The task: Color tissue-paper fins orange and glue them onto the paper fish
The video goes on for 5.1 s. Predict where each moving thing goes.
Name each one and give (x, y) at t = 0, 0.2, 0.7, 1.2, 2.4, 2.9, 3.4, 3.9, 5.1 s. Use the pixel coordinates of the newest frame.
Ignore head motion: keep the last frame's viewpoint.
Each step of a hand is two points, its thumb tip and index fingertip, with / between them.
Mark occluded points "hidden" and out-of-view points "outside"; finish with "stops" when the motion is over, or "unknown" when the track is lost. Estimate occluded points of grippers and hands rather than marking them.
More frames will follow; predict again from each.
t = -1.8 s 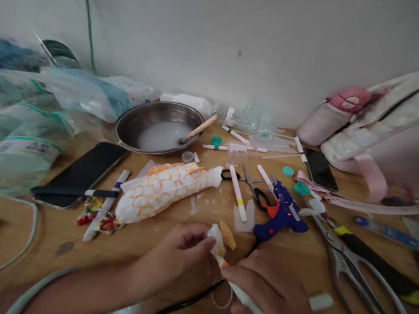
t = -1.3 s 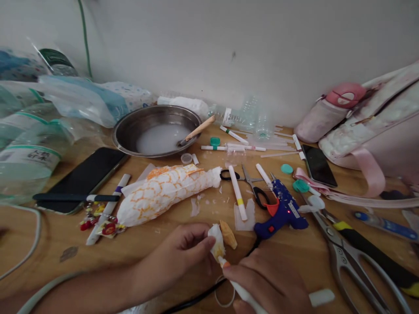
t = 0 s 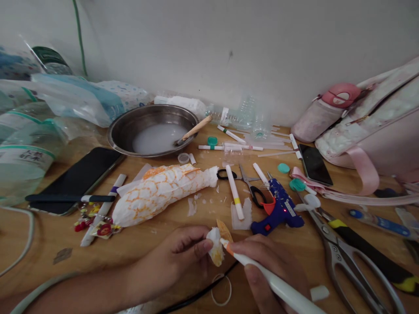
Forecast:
white and yellow tissue-paper fin: (215, 246) (215, 244) (214, 241) (214, 242) (215, 245) (216, 249) (216, 249) (216, 251) (211, 268)
left hand: (221, 243)/(220, 260) (221, 241)/(218, 261) (220, 237)/(219, 257) (220, 238)/(217, 255) (220, 243)/(219, 259) (219, 246)/(216, 265) (221, 245)/(217, 265) (220, 247)/(216, 267) (218, 265)/(199, 275)
right hand: (247, 272)/(233, 255) (249, 267)/(233, 253) (242, 269)/(229, 253) (242, 271)/(228, 256) (241, 265)/(228, 246) (243, 262)/(231, 254) (241, 266)/(229, 254) (241, 266)/(230, 256) (245, 265)/(229, 256)

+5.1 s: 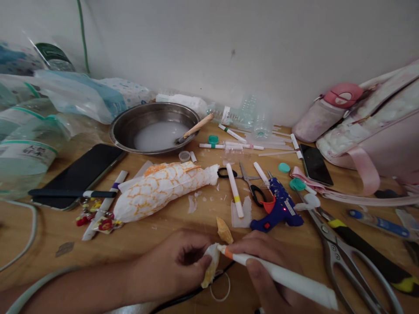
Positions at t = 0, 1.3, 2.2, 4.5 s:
white and yellow tissue-paper fin: (210, 264) (208, 264) (211, 262) (191, 222)
white marker with orange band: (278, 275) (268, 293) (284, 280) (239, 263)
white marker with yellow band: (234, 189) (234, 189) (234, 189) outside
white cap of the yellow marker: (240, 210) (240, 210) (240, 210) (181, 220)
left hand: (218, 261)/(199, 271) (215, 256)/(203, 272) (218, 254)/(203, 270) (190, 236)/(181, 230)
right hand: (244, 261)/(229, 252) (237, 299)/(223, 272) (249, 267)/(232, 248) (274, 269)/(286, 277)

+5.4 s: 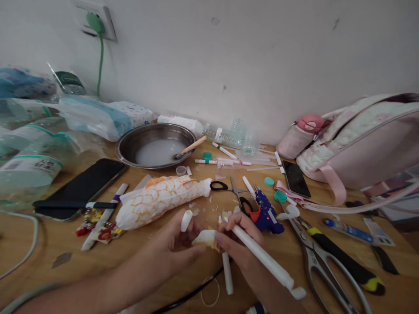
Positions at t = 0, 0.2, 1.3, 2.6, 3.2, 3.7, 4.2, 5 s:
white and yellow tissue-paper fin: (207, 239) (207, 237) (202, 245) (203, 259) (203, 256) (202, 259) (203, 258) (204, 263)
white marker with yellow band: (261, 254) (267, 261) (232, 273) (248, 271) (265, 263) (254, 242) (256, 243) (252, 245)
white cap of the yellow marker: (187, 221) (185, 219) (183, 226) (188, 238) (182, 230) (180, 232) (180, 232) (184, 235)
left hand: (207, 242)/(199, 236) (205, 238)/(190, 237) (202, 248)/(183, 244) (204, 259)/(194, 259) (206, 250)/(182, 248) (213, 256)/(183, 253) (209, 255)/(182, 252) (210, 259)/(187, 258)
right hand: (216, 236)/(225, 234) (234, 225)/(231, 216) (217, 260)/(216, 259) (215, 255)/(214, 254) (230, 236)/(227, 235) (224, 242)/(227, 250) (224, 244)/(226, 254) (217, 250)/(222, 254)

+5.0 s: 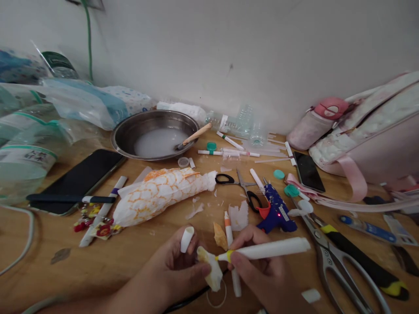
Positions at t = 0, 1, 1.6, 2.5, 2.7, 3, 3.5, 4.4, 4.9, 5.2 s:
white and yellow tissue-paper fin: (211, 269) (213, 280) (214, 276) (214, 296) (214, 300) (212, 291) (208, 267) (207, 261) (208, 264) (208, 265)
white marker with orange band: (232, 252) (232, 252) (232, 252) (232, 252) (232, 252) (232, 252) (224, 264) (286, 281) (276, 287) (284, 280)
white marker with yellow band: (265, 250) (251, 242) (255, 239) (243, 249) (241, 251) (255, 211) (231, 226) stops
white cap of the yellow marker: (187, 239) (191, 249) (190, 245) (200, 264) (203, 269) hidden hidden (222, 248) stops
left hand: (217, 266)/(191, 261) (217, 279)/(191, 272) (218, 274)/(193, 267) unknown
right hand: (226, 255)/(231, 258) (226, 246)/(228, 256) (231, 240)/(233, 248) unknown

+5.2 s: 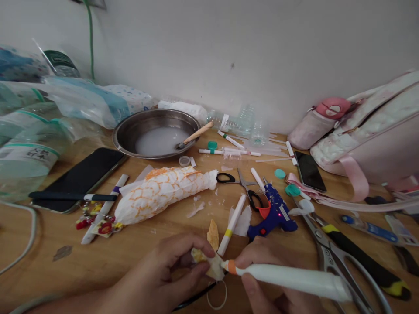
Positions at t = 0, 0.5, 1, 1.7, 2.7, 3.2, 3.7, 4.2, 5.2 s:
white marker with orange band: (287, 277) (292, 284) (300, 288) (294, 294) (276, 294) (276, 297) (268, 295) (272, 293) (240, 272)
left hand: (212, 262)/(213, 261) (209, 267)/(214, 265) (211, 262)/(213, 259) (209, 254)/(209, 251) (213, 265)/(212, 245) (214, 265)/(215, 251) (214, 266)/(213, 254) (216, 267)/(213, 253) (212, 247)/(213, 241)
right hand: (244, 267)/(236, 265) (247, 271)/(240, 268) (250, 271)/(243, 270) (247, 279)/(239, 277) (240, 278)/(233, 275) (236, 281)/(230, 280) (234, 282)/(228, 278) (231, 276)/(225, 271) (239, 296)/(222, 294)

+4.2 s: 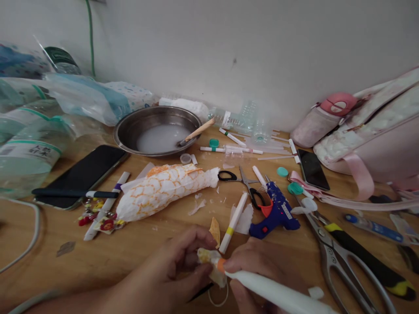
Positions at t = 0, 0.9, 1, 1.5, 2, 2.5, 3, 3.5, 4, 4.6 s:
white and yellow tissue-paper fin: (213, 266) (214, 257) (215, 255) (210, 250) (213, 241) (213, 241) (208, 252) (209, 259) (206, 257) (211, 259)
white marker with orange band: (275, 293) (242, 271) (255, 263) (234, 273) (270, 263) (266, 262) (261, 266) (263, 265) (249, 271) (257, 268)
left hand: (217, 265)/(215, 251) (213, 245)/(214, 239) (215, 247)/(212, 234) (215, 249)/(207, 234) (209, 234)/(202, 226) (205, 235)/(202, 230) (216, 246)/(206, 253) (221, 255)/(205, 257) (216, 258)/(210, 268) (218, 249)/(206, 258)
right hand: (233, 274)/(226, 270) (241, 295)/(224, 293) (238, 262)/(230, 262) (219, 263)/(215, 273) (240, 243)/(255, 245) (230, 244)/(246, 239) (224, 248)/(234, 245) (229, 245)/(240, 243) (221, 257)/(231, 263) (229, 247)/(232, 250)

